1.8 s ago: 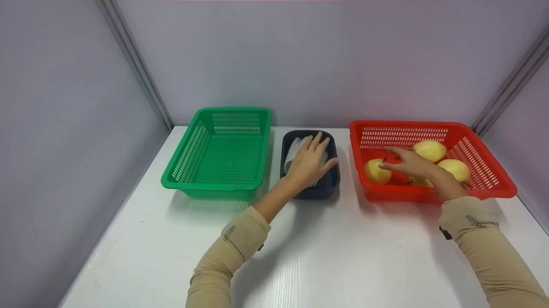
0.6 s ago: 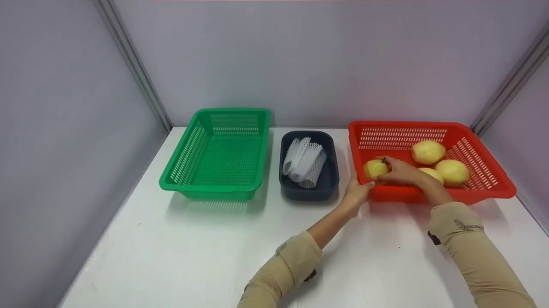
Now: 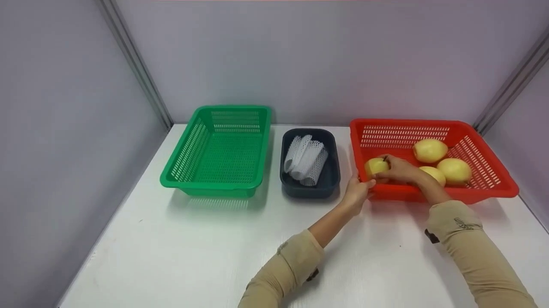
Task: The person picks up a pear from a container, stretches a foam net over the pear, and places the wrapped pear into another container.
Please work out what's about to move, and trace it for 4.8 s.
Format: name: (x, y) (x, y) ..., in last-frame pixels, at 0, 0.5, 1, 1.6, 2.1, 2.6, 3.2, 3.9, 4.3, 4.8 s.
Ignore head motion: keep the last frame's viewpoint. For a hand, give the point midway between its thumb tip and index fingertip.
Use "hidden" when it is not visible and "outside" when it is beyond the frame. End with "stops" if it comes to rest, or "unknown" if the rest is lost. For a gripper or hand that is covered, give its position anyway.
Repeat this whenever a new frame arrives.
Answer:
yellow pear: (377, 169) (381, 168) (383, 164) (383, 163) (369, 169) (342, 182) (323, 198) (314, 212) stops
left hand: (371, 174) (370, 174) (371, 174) (368, 175) (356, 176) (338, 181) (321, 199) (311, 214) stops
right hand: (374, 168) (379, 164) (382, 160) (382, 157) (369, 163) (341, 178) (324, 197) (313, 211) stops

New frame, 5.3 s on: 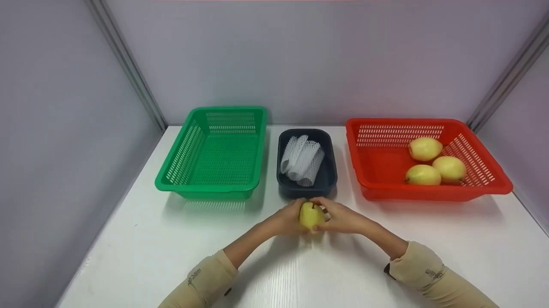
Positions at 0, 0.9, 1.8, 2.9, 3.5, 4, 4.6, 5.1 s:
white foam net sleeve: (304, 160) (304, 160) (304, 159) (312, 149) (317, 147) (321, 150) (324, 154) (327, 158)
left hand: (307, 216) (278, 179) (283, 181) unknown
right hand: (310, 215) (316, 176) (305, 170) (321, 158) (325, 161) (328, 167) (329, 172) (329, 176)

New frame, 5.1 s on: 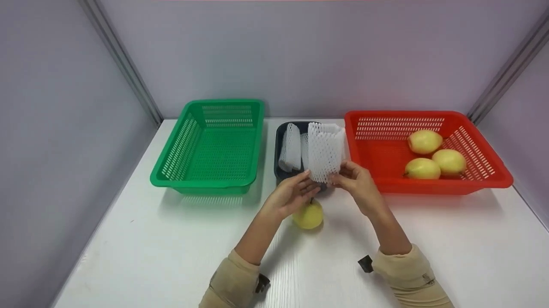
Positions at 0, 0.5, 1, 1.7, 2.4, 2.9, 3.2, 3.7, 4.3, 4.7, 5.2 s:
white foam net sleeve: (325, 153) (327, 155) (326, 158) (327, 167) (312, 192) (308, 200) stops
left hand: (311, 173) (310, 172) (313, 173) (307, 174) (298, 190) (294, 198) (292, 200) (291, 200) (296, 199) (302, 204) (301, 209)
right hand: (328, 171) (329, 168) (322, 173) (334, 166) (324, 186) (320, 195) (320, 199) (322, 201) (316, 202) (313, 205) (313, 211)

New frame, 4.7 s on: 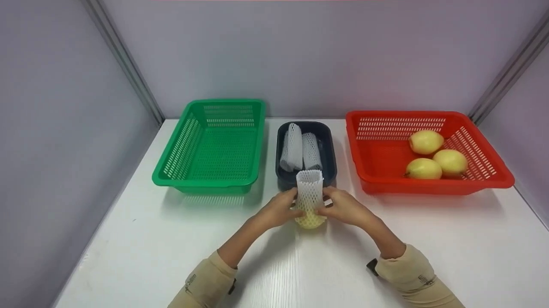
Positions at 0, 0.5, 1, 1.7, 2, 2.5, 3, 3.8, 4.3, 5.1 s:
yellow pear: (311, 214) (310, 215) (311, 215) (310, 216) (310, 215) (310, 215) (310, 215) (311, 205) (322, 174) (332, 162)
white foam net sleeve: (310, 199) (310, 203) (311, 205) (310, 208) (310, 210) (310, 211) (310, 211) (311, 204) (321, 171) (331, 159)
left hand: (304, 203) (302, 209) (302, 210) (302, 212) (301, 216) (301, 216) (305, 211) (303, 209) (310, 177) (317, 166)
right hand: (314, 204) (314, 211) (316, 213) (317, 214) (316, 214) (314, 213) (309, 212) (313, 208) (325, 176) (336, 164)

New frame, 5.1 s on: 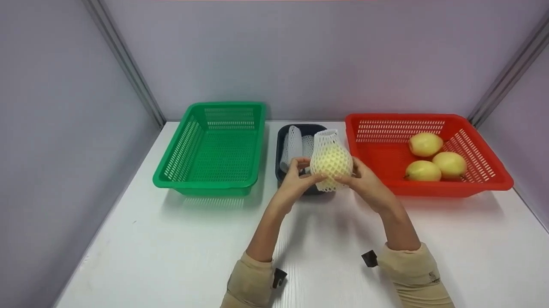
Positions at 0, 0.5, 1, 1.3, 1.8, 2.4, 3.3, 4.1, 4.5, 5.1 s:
yellow pear: (331, 163) (329, 161) (326, 158) (327, 163) (326, 164) (330, 173) (325, 165) (338, 161) (343, 156) (330, 164)
white foam net sleeve: (330, 161) (328, 159) (327, 157) (327, 163) (326, 163) (328, 170) (325, 164) (337, 159) (341, 153) (328, 162)
left hand: (317, 167) (314, 163) (308, 159) (308, 162) (308, 160) (323, 171) (322, 165) stops
right hand: (336, 165) (338, 160) (344, 158) (347, 162) (347, 163) (345, 164) (336, 168) (340, 163) (353, 154) (345, 159)

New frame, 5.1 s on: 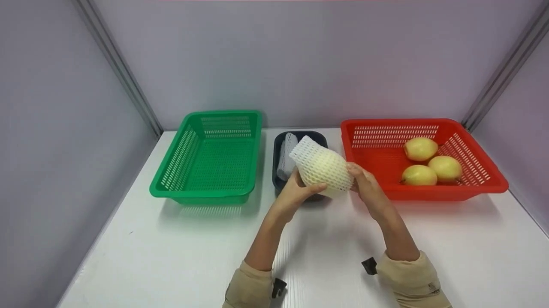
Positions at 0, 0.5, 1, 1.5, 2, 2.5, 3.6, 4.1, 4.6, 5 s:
yellow pear: (327, 170) (322, 171) (324, 173) (323, 174) (302, 170) (245, 149) (229, 165) (235, 176) stops
white foam net sleeve: (324, 168) (320, 170) (322, 171) (322, 171) (301, 168) (243, 147) (227, 162) (233, 172) stops
left hand: (318, 171) (317, 174) (317, 175) (316, 177) (296, 169) (243, 148) (224, 163) (229, 171) stops
right hand: (341, 165) (339, 167) (338, 168) (333, 173) (311, 167) (279, 153) (248, 180) stops

